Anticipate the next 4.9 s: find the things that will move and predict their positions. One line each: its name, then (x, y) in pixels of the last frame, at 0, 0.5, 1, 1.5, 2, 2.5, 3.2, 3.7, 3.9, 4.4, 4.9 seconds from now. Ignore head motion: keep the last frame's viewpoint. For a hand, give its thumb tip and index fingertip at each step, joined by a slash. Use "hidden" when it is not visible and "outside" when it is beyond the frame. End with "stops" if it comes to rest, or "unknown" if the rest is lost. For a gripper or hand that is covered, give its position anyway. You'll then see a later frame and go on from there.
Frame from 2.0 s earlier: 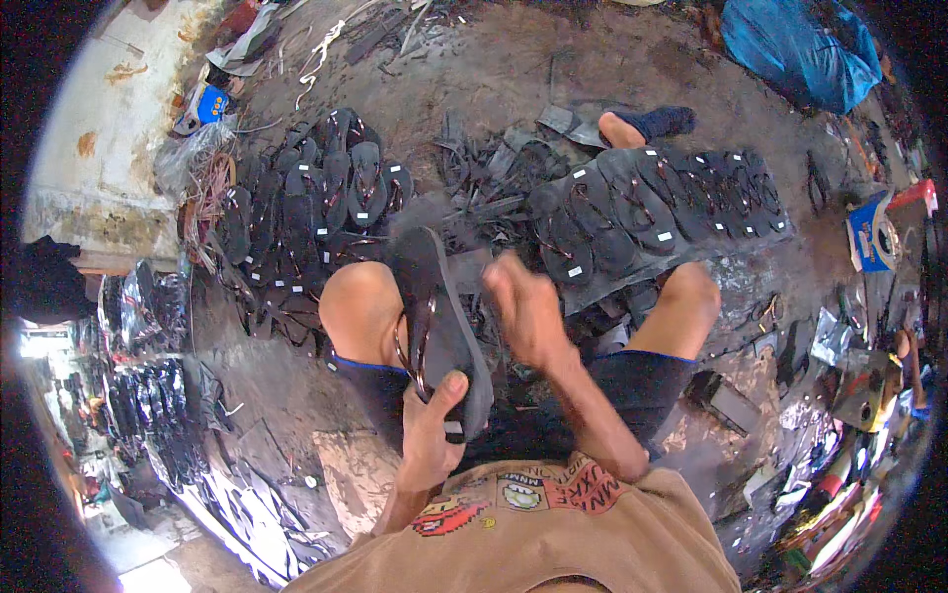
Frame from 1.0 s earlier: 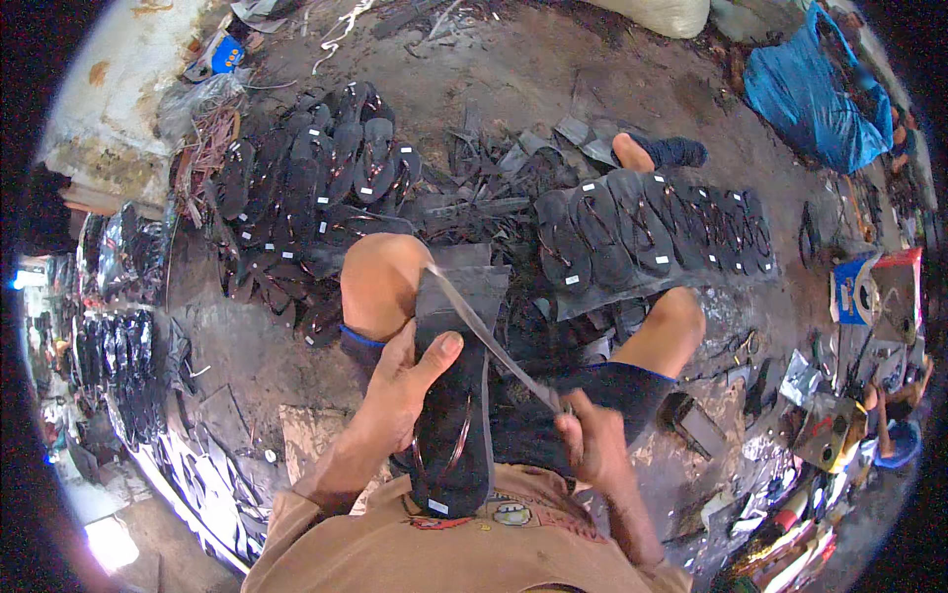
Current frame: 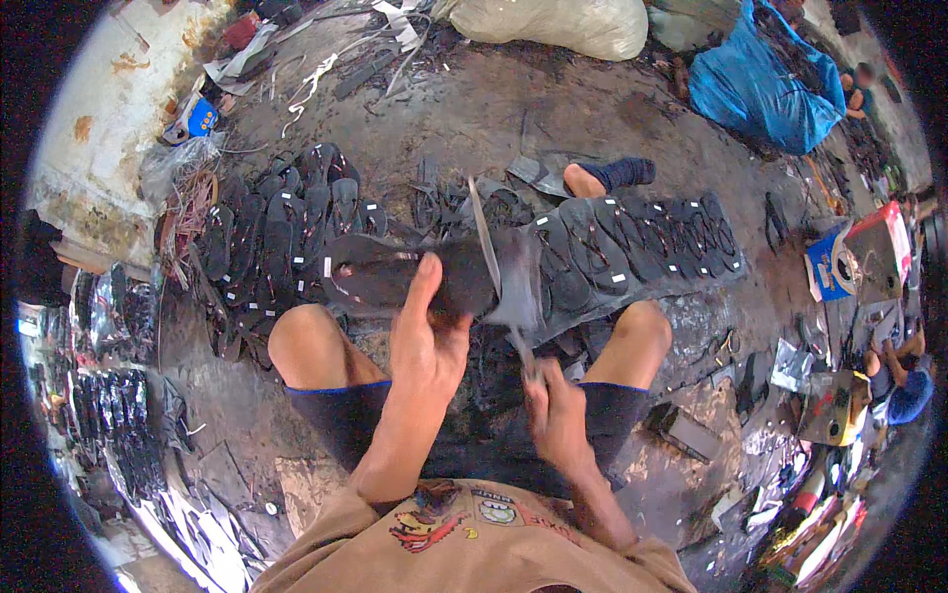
long knife: (496, 279) (450, 347) (485, 348) (516, 349) (543, 350) (524, 331) (537, 252) (550, 158) (489, 195) (481, 412) (494, 367)
black flip-flop with brown straps: (407, 276) (415, 340) (405, 332) hidden hidden hidden hidden hidden hidden hidden hidden
black flip-flop with brown straps: (560, 267) (560, 267) (543, 256) (525, 244) (507, 233) (512, 236) (509, 270) (451, 319) (430, 405) (384, 428) (408, 388)
black flip-flop with brown straps: (590, 249) (590, 249) (569, 246) (552, 244) (537, 242) (535, 250) (531, 276) stops
black flip-flop with brown straps: (622, 242) (622, 242) (605, 241) (591, 241) (579, 241) (577, 244) (570, 260) stops
rubber sheet with a row of flip-flops: (640, 249) (640, 249) (627, 250) (615, 252) (604, 253) (603, 252) (614, 255) stops
left hand: (428, 265)/(435, 257) (447, 373)/(432, 342) (430, 366)/(420, 333) (546, 296)/(544, 298) (493, 257)/(492, 275) (496, 272)/(491, 286) (478, 306)/(470, 309) (451, 401)/(436, 357) (410, 332)/(409, 301) (396, 362)/(418, 356) (405, 352)/(412, 341)
right hand: (525, 382)/(530, 370) (533, 409)/(536, 401) (590, 335)/(572, 343) (705, 390)/(693, 389) (544, 404)/(545, 413) (514, 334)/(524, 343) (476, 265)/(483, 263) (461, 274)/(467, 273) (444, 345)/(456, 322) (532, 470)/(540, 464) (465, 295)/(458, 281)

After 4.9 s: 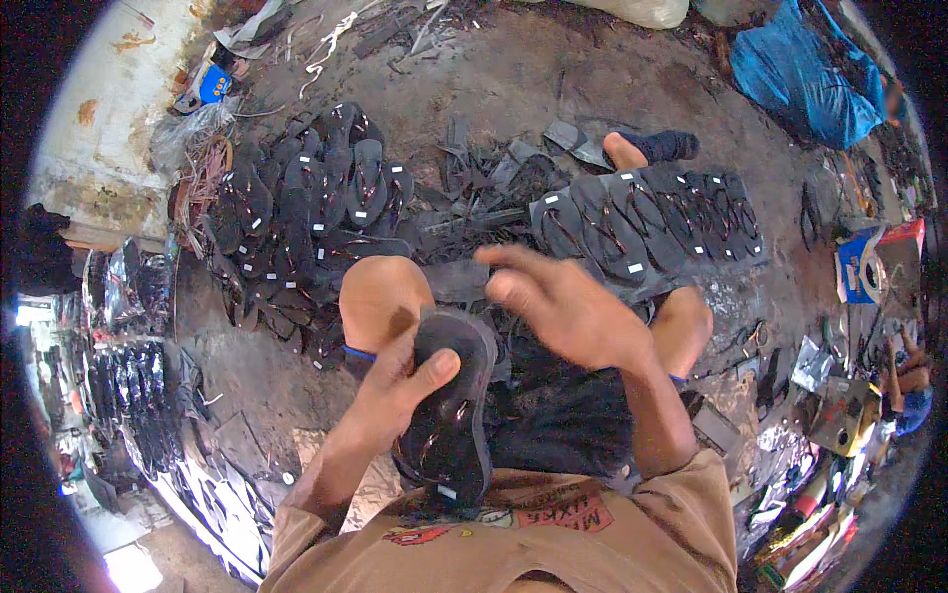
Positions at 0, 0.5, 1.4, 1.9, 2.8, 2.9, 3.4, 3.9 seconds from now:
long knife: (526, 350) (544, 296) (507, 270) (429, 242) (509, 434) (512, 440) (392, 330) (546, 177)
black flip-flop with brown straps: (450, 408) (428, 259) (431, 316) (428, 318) (445, 453) (444, 454) (455, 430) (417, 278)
left hand: (435, 340)/(442, 324) (425, 268)/(450, 248) (459, 356)/(450, 326) (444, 338)/(438, 320) (418, 379)/(435, 370) (419, 382)/(436, 373) (462, 379)/(468, 365) (430, 276)/(449, 255)
right hand: (505, 277)/(495, 257) (581, 409)/(576, 391) (529, 338)/(529, 346) (488, 328)/(503, 318) (566, 498)/(566, 489) (565, 506)/(569, 494) (500, 357)/(506, 342) (552, 320)/(532, 322)

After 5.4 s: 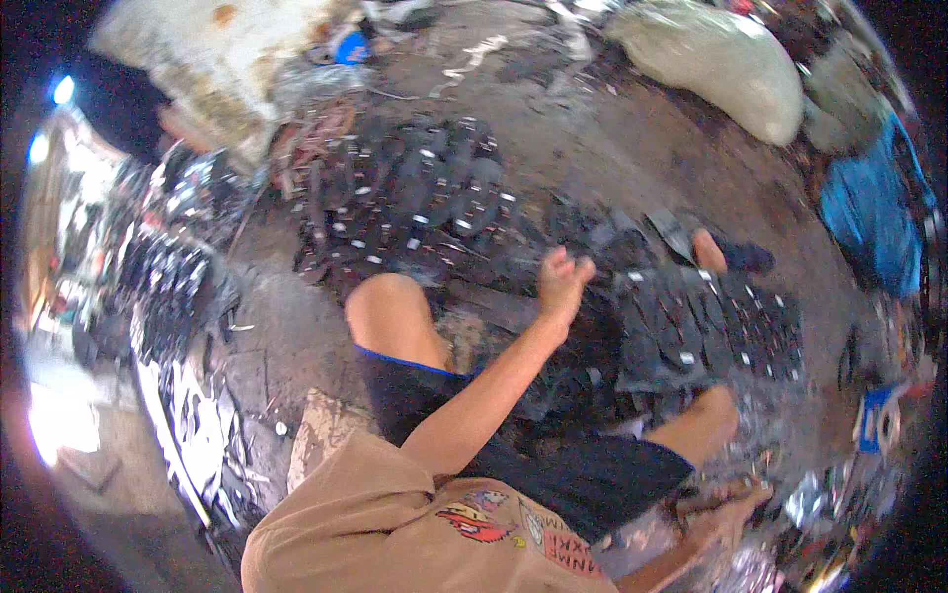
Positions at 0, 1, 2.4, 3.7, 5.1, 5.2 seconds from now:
long knife: hidden (600, 385) hidden (526, 446) (597, 387) (584, 394)
black flip-flop with brown straps: hidden (593, 280) (581, 300) (492, 448) (550, 307) (554, 307)
black flip-flop with brown straps: hidden (642, 287) (625, 307) (621, 324) stops
rubber sheet with a row of flip-flops: (708, 326) (692, 317) (672, 321) (692, 328) stops
left hand: (567, 263)/(551, 253) (596, 278)/(589, 296) (589, 306)/(578, 313) (491, 374)/(497, 368) (547, 319)/(548, 303) (553, 321)/(551, 304)
right hand: (748, 462)/(736, 456) (584, 441)/(584, 448) (597, 318)/(606, 311) (549, 524)/(555, 517) (607, 459)/(597, 452) (585, 486)/(580, 481)

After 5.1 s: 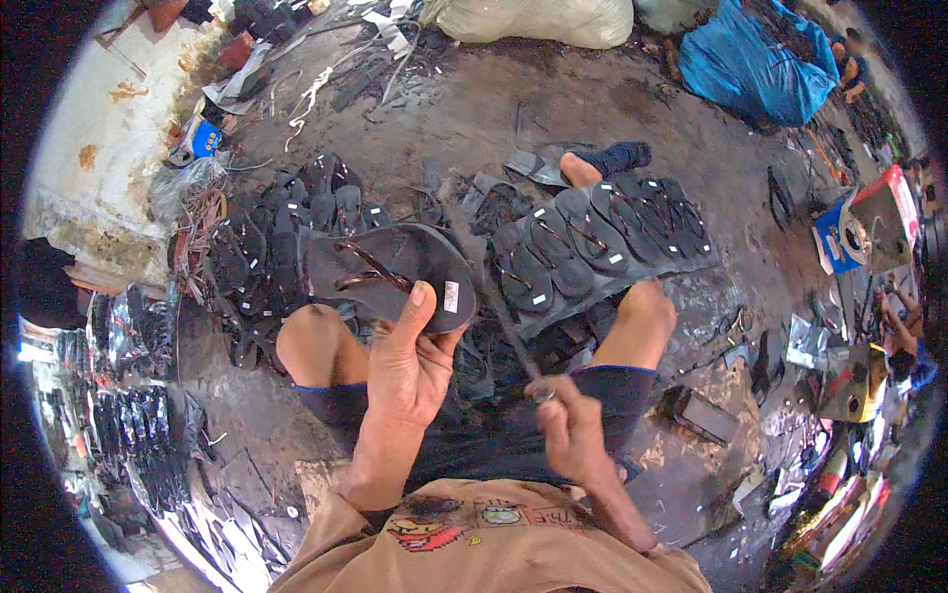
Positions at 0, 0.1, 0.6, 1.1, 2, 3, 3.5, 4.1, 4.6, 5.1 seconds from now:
long knife: (511, 334) (507, 345) (449, 297) (479, 360) (499, 209) (407, 327) (454, 183) (468, 317) (422, 297) (489, 317)
black flip-flop with brown straps: (393, 274) (401, 276) (408, 313) (405, 334) (445, 322) (420, 416) (370, 300) (400, 306) (412, 331) (416, 257)
left hand: (412, 288)/(412, 275) (423, 288)/(421, 275) (455, 353)/(442, 319) (412, 351)/(407, 342) (474, 382)/(438, 341) (413, 349)/(415, 332) (371, 283)/(409, 270) (408, 312)/(416, 296) (437, 367)/(429, 340) (387, 248)/(396, 249)
right hand: (552, 396)/(543, 394) (548, 430)/(545, 428) (521, 373)/(536, 370) (508, 410)/(515, 409) (457, 270)/(462, 271) (489, 369)/(499, 354) (492, 297)/(493, 287) (544, 395)/(560, 385) (499, 365)/(495, 355) (759, 391)/(738, 390)

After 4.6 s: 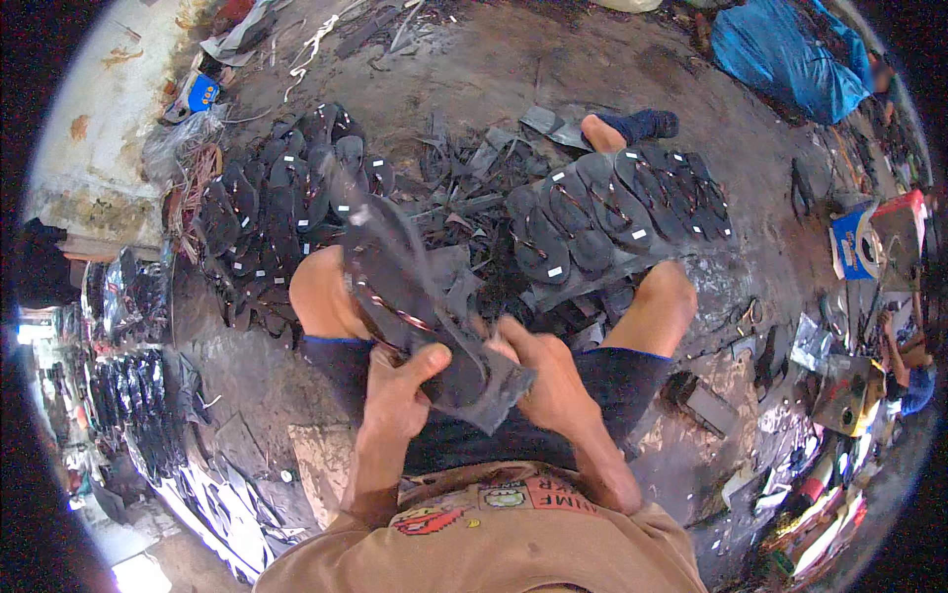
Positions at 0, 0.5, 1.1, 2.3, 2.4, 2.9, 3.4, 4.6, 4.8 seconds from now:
long knife: (422, 267) (495, 290) (564, 311) hidden hidden hidden (479, 181) (402, 296) (464, 285)
black flip-flop with brown straps: (410, 304) (410, 225) (412, 157) stops
black flip-flop with brown straps: (538, 237) (538, 237) (501, 198) (499, 212) (500, 209) (482, 219) (364, 253) (399, 401) (404, 386)
rubber sheet with a row of flip-flops: (619, 216) (619, 216) (608, 203) (609, 200) (612, 201) (606, 199) (610, 212) stops
left hand: (438, 348)/(429, 315) (384, 208)/(395, 208) (507, 211)/(506, 229) (505, 223)/(502, 240) (503, 222)/(500, 239) (480, 232)/(476, 251) (351, 345)/(364, 318) (395, 324)/(406, 308) (404, 314)/(412, 288)
right hand: (505, 346)/(501, 333) (764, 390)/(743, 385) (559, 363)/(561, 371) (523, 273)/(528, 262) (521, 270)/(526, 260) (482, 240)/(491, 236) (448, 197)/(451, 212) (498, 345)/(499, 320) (463, 256)/(462, 233)

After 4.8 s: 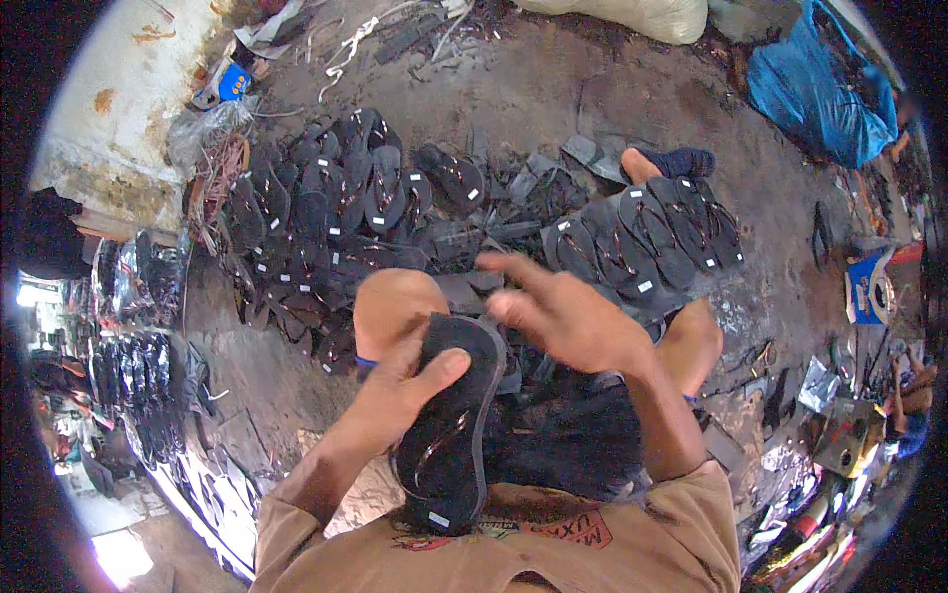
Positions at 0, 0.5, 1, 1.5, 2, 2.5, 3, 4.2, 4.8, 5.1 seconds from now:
long knife: (509, 321) (657, 305) (539, 361) (537, 268) (462, 268) (605, 210) (515, 441) (541, 311) (530, 326) (525, 334)
black flip-flop with brown straps: (449, 423) (438, 276) (444, 306) (433, 308) (446, 320) (496, 371) (456, 457) (441, 300) (476, 381) (446, 339)
left hand: (456, 352)/(458, 321) (475, 314)/(474, 290) (479, 355)/(478, 332) (461, 357)/(461, 343) (450, 349)/(450, 341) (495, 373)/(475, 345) (432, 377)/(450, 363) (469, 308)/(458, 287) (503, 434)/(493, 391) (461, 373)/(454, 339)
right hand: (515, 294)/(510, 268) (635, 385)/(618, 369) (586, 436)/(592, 425) (560, 338)/(544, 358) (506, 351)/(519, 343) (520, 303)/(525, 302) (569, 512)/(570, 502) (564, 428)/(563, 419) (548, 366)/(536, 366) (576, 430)/(568, 431)

